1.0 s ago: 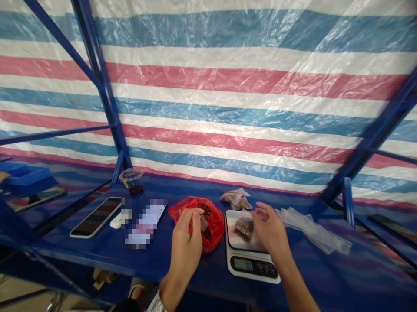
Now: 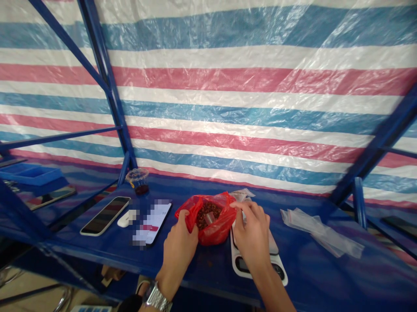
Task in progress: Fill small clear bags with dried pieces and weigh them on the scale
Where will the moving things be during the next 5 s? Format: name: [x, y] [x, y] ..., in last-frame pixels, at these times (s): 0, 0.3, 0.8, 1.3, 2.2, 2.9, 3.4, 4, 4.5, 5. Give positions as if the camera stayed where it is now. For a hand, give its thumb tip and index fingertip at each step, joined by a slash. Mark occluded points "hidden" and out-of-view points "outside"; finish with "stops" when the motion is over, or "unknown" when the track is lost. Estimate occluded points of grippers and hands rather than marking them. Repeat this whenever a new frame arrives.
small clear zip bag of dried pieces: [250, 227] [250, 227] [250, 227] [250, 227] [219, 214] [207, 217] [204, 216] [208, 222] [206, 224] [205, 219]
left hand: [191, 225]/[190, 216] [195, 220]/[189, 211] [188, 216]/[189, 213] [196, 223]/[202, 221] [219, 229]/[219, 232] [205, 212]/[206, 225] [195, 206]/[194, 219] [211, 221]/[210, 235] [205, 220]/[206, 232] [200, 214]/[204, 223]
right hand: [240, 212]/[230, 208] [256, 207]/[247, 203] [267, 212]/[263, 207] [262, 213]/[258, 213] [225, 222]/[224, 229] [212, 209]/[216, 221] [206, 226]/[206, 209] [215, 227]/[205, 212] [213, 228]/[203, 211] [206, 222]/[206, 207]

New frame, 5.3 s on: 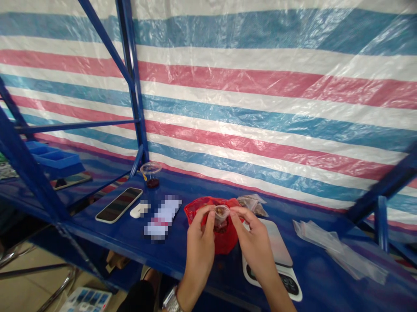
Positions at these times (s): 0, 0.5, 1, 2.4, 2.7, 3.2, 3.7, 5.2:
small clear zip bag of dried pieces: [222, 216] [219, 219] [221, 220] [225, 221] [224, 220] [225, 222] [223, 221] [262, 229]
left hand: [214, 210]/[216, 208] [201, 212]/[206, 207] [184, 236]/[188, 236] [220, 212]/[223, 213] [222, 211]/[224, 214] [224, 212]/[227, 216] [222, 213]/[223, 214] [226, 224]/[229, 215]
right hand: [232, 211]/[227, 211] [233, 213]/[229, 216] [235, 213]/[231, 215] [237, 210]/[231, 211] [234, 212]/[229, 214] [230, 213]/[228, 219] [227, 214]/[224, 216] [267, 216]/[266, 214]

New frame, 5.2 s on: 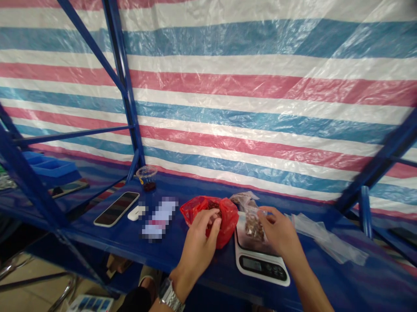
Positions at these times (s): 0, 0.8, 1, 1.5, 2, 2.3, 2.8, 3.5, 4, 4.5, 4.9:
small clear zip bag of dried pieces: [253, 224] [259, 226] [257, 226] [261, 228] [261, 228] [260, 198] [211, 225] [211, 220] [209, 212] [215, 221] [216, 222]
left hand: [217, 220]/[220, 212] [258, 296]/[253, 301] [260, 298]/[257, 300] [209, 233]/[216, 238] [218, 241]/[226, 246] [224, 243]/[231, 241] [216, 226]/[217, 235] [211, 222]/[213, 233] [200, 207]/[206, 214] [212, 224]/[216, 217] [217, 232]/[222, 224]
right hand: [257, 210]/[257, 209] [262, 207]/[257, 207] [256, 207]/[251, 206] [270, 214]/[268, 212] [269, 213]/[270, 216] [265, 209]/[265, 209] [218, 229]/[217, 234] [221, 211]/[220, 216] [218, 215]/[220, 207] [221, 216]/[218, 209] [220, 214]/[215, 218]

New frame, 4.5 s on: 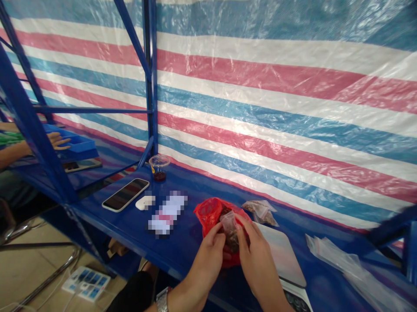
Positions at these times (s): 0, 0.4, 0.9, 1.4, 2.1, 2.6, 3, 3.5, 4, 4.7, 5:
small clear zip bag of dried pieces: [230, 229] [233, 231] [230, 230] [231, 232] [231, 227] [230, 234] [235, 238] [237, 239] [237, 240] [239, 244] [278, 235]
left hand: [228, 232]/[231, 224] [235, 245]/[239, 234] [233, 248]/[234, 230] [232, 258]/[235, 224] [233, 230]/[224, 212] [229, 223]/[226, 222] [233, 227]/[233, 229] [233, 226]/[233, 230] [237, 228]/[237, 232] [240, 234]/[238, 238] [224, 228]/[231, 224]
right hand: [239, 226]/[233, 215] [239, 224]/[231, 226] [234, 226]/[227, 223] [234, 227]/[226, 221] [238, 224]/[238, 220] [237, 230]/[235, 235] [240, 231]/[236, 236] [243, 232]/[240, 235] [242, 231]/[238, 235] [241, 233]/[237, 240] [292, 226]/[289, 224]

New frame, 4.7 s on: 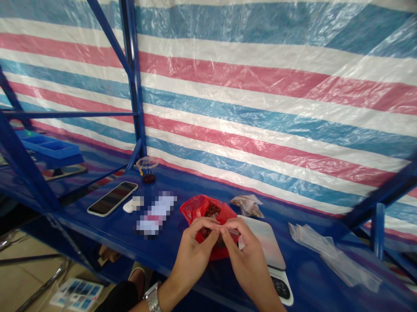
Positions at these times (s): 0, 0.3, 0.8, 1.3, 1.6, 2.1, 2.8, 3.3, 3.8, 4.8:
small clear zip bag of dried pieces: [220, 236] [257, 225] [262, 243] [262, 243] [262, 243] [262, 244] [230, 226] [207, 227] [199, 225] [210, 227]
left hand: [221, 227]/[221, 230] [207, 223]/[215, 218] [209, 223]/[217, 228] [205, 225]/[212, 230] [206, 226]/[213, 231] [205, 227]/[212, 233] [228, 243]/[232, 247] [211, 225]/[212, 234] [204, 218]/[204, 230] [207, 227]/[210, 236]
right hand: [222, 226]/[219, 233] [270, 216]/[269, 214] [272, 227]/[270, 218] [283, 229]/[278, 220] [270, 227]/[267, 223] [273, 230]/[270, 224] [241, 230]/[244, 224] [209, 228]/[209, 223] [201, 225]/[200, 223] [217, 219]/[217, 213]

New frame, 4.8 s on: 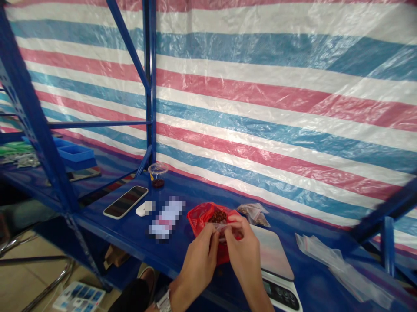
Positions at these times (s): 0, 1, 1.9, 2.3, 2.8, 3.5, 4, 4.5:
small clear zip bag of dried pieces: [221, 233] [204, 219] [209, 224] [211, 225] [207, 220] [267, 251] stops
small clear scoop cup: hidden [223, 228] [221, 216] [217, 220] [219, 223] [222, 227] stops
left hand: [217, 233]/[220, 242] [204, 220]/[205, 209] [207, 228]/[211, 213] [209, 229]/[212, 213] [206, 223]/[207, 207] [248, 268]/[259, 259] [229, 268]/[244, 269] [220, 245]/[234, 246]
right hand: [227, 226]/[227, 220] [225, 229]/[222, 222] [230, 220]/[223, 213] [230, 226]/[212, 217] [214, 226]/[214, 215] [285, 238]/[282, 232] [298, 240]/[291, 237] [282, 230]/[277, 227]

